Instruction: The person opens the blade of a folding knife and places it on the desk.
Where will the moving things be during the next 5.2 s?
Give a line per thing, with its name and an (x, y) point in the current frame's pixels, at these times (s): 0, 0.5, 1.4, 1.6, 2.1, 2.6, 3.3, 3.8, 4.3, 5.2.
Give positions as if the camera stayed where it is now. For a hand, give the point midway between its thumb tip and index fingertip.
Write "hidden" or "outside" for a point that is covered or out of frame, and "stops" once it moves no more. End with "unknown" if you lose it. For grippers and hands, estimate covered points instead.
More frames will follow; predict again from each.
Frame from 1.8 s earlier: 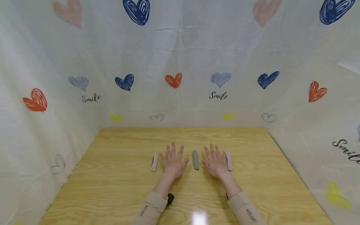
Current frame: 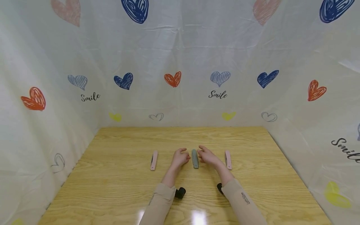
left hand: (186, 152) (188, 154) (190, 155) (190, 155) (190, 155) (190, 154) (189, 153) (187, 152) (184, 150) (179, 148)

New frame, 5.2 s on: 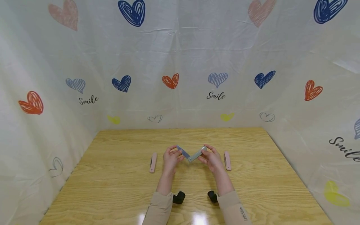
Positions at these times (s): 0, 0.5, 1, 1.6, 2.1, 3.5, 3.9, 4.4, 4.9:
left hand: (178, 150) (175, 150) (174, 151) (172, 153) (173, 154) stops

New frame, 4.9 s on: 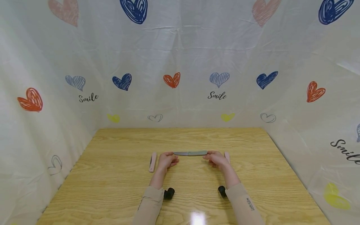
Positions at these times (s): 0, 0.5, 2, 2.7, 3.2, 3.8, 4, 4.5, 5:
pink folding knife: (153, 162) (153, 162) (153, 162) (152, 163) (160, 160) (183, 160) (188, 163) stops
left hand: (173, 156) (171, 155) (142, 163) (147, 165) (155, 161) (179, 158) (184, 159) stops
right hand: (204, 155) (202, 152) (153, 160) (153, 160) (159, 156) (182, 156) (187, 157) stops

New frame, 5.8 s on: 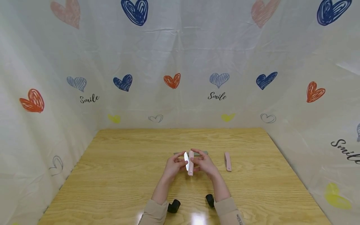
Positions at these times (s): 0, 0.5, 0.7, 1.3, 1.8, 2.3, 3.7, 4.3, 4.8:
pink folding knife: (190, 163) (190, 163) (191, 164) (191, 165) (190, 164) (190, 161) (189, 157) stops
left hand: (185, 159) (184, 158) (183, 157) (179, 155) (175, 155) (173, 156) stops
right hand: (190, 155) (190, 155) (191, 155) (196, 153) (199, 153) (202, 153) stops

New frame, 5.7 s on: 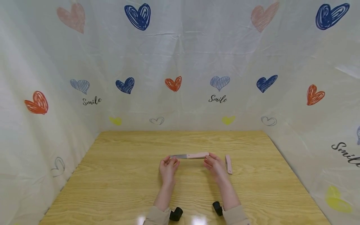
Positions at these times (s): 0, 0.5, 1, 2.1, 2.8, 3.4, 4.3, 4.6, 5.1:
pink folding knife: (190, 156) (188, 162) (189, 165) (193, 163) stops
left hand: (170, 158) (172, 162) (173, 166) (173, 169) (173, 169) (184, 165) (219, 158) (224, 161) (226, 162)
right hand: (206, 156) (207, 160) (208, 165) (207, 168) (208, 166) (217, 161) (237, 161) (236, 162) (233, 162)

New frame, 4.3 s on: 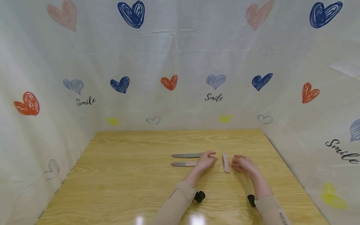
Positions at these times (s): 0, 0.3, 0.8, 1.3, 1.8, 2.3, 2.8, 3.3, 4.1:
pink folding knife: (226, 163) (226, 163) (226, 163) (227, 164) (227, 163) (221, 157) (204, 157) (191, 163) (189, 168)
left hand: (216, 157) (221, 160) (223, 160) (224, 162) (224, 160) (217, 154) (201, 151) (189, 159) (186, 163)
right hand: (234, 159) (233, 160) (230, 160) (229, 161) (227, 160) (221, 154) (204, 153) (191, 157) (187, 161)

